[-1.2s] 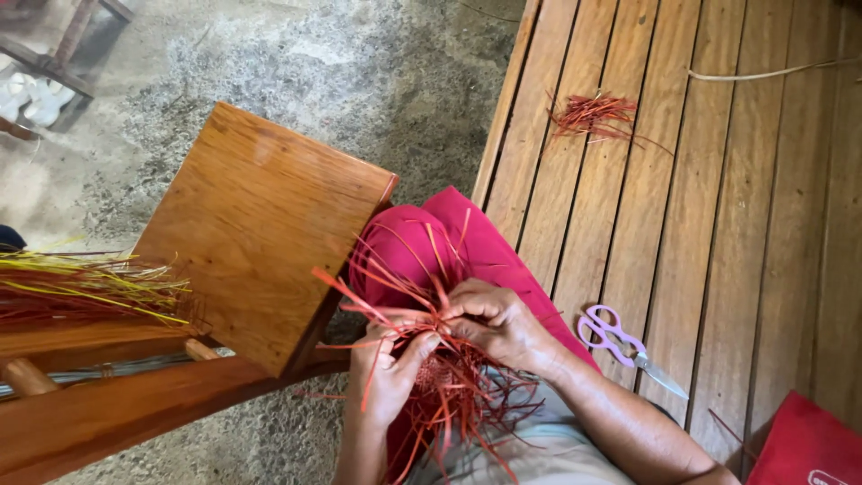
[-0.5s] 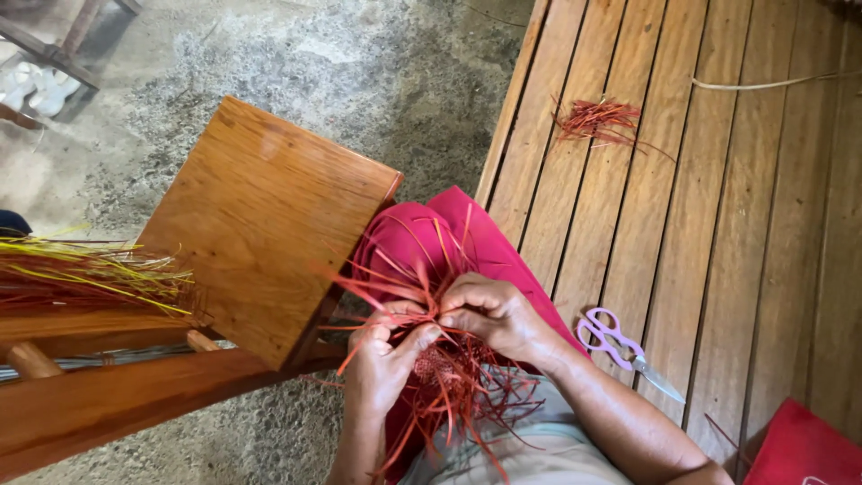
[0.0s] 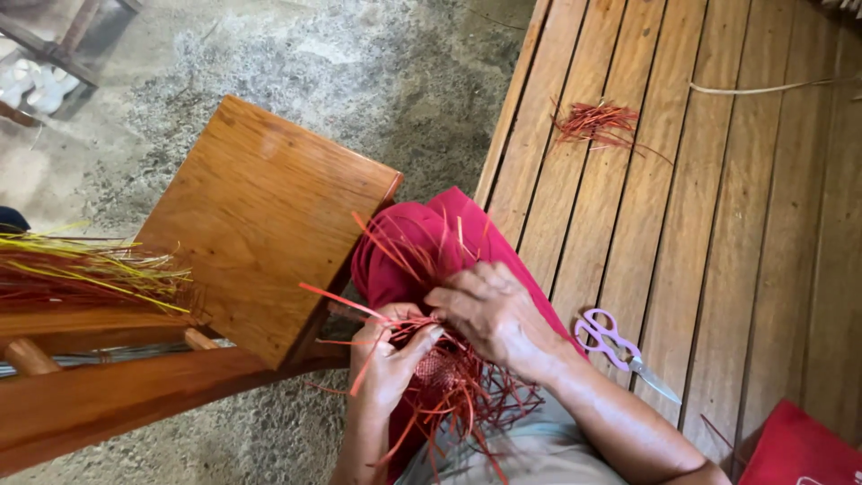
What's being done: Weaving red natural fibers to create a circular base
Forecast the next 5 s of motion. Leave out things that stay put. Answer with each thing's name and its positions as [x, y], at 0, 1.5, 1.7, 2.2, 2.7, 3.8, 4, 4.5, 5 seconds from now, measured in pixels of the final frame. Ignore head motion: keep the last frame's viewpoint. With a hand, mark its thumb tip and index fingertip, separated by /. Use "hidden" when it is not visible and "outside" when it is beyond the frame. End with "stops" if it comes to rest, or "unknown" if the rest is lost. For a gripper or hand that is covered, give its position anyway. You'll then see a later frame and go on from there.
left hand: [435, 333]/[427, 325] [409, 326]/[414, 321] [415, 332]/[418, 319] [406, 328]/[410, 319] [423, 339]/[420, 326] [417, 333]/[415, 320] [417, 334]/[414, 320] [401, 325]/[411, 321] [407, 335]/[413, 324]
right hand: [447, 316]/[431, 295] [439, 318]/[431, 314] [434, 329]/[423, 318] [437, 349]/[427, 344] [442, 322]/[423, 314] [433, 337]/[429, 318] [436, 339]/[427, 322] [437, 368]/[430, 355] [445, 357]/[438, 340]

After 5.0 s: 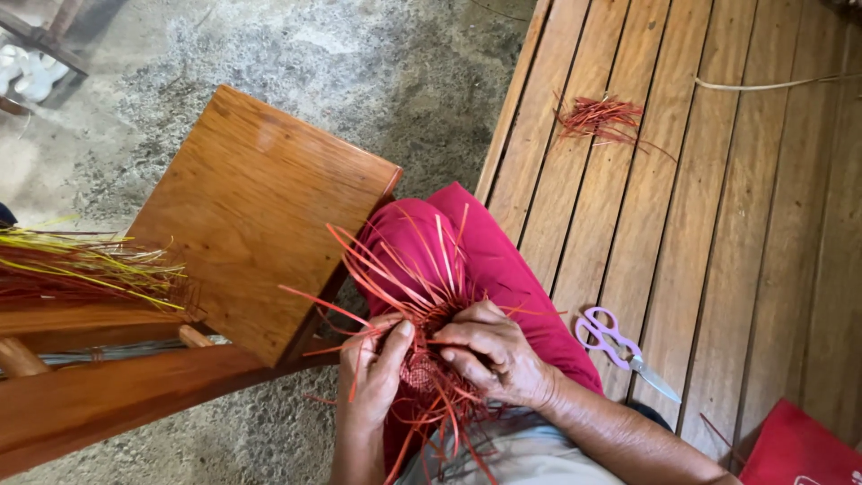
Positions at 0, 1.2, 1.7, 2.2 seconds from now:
left hand: [406, 332]/[411, 321] [408, 327]/[406, 320] [420, 338]/[412, 323] [431, 336]/[423, 321]
right hand: [445, 355]/[438, 338] [443, 367]/[428, 346] [464, 328]/[451, 314] [444, 330]/[437, 309]

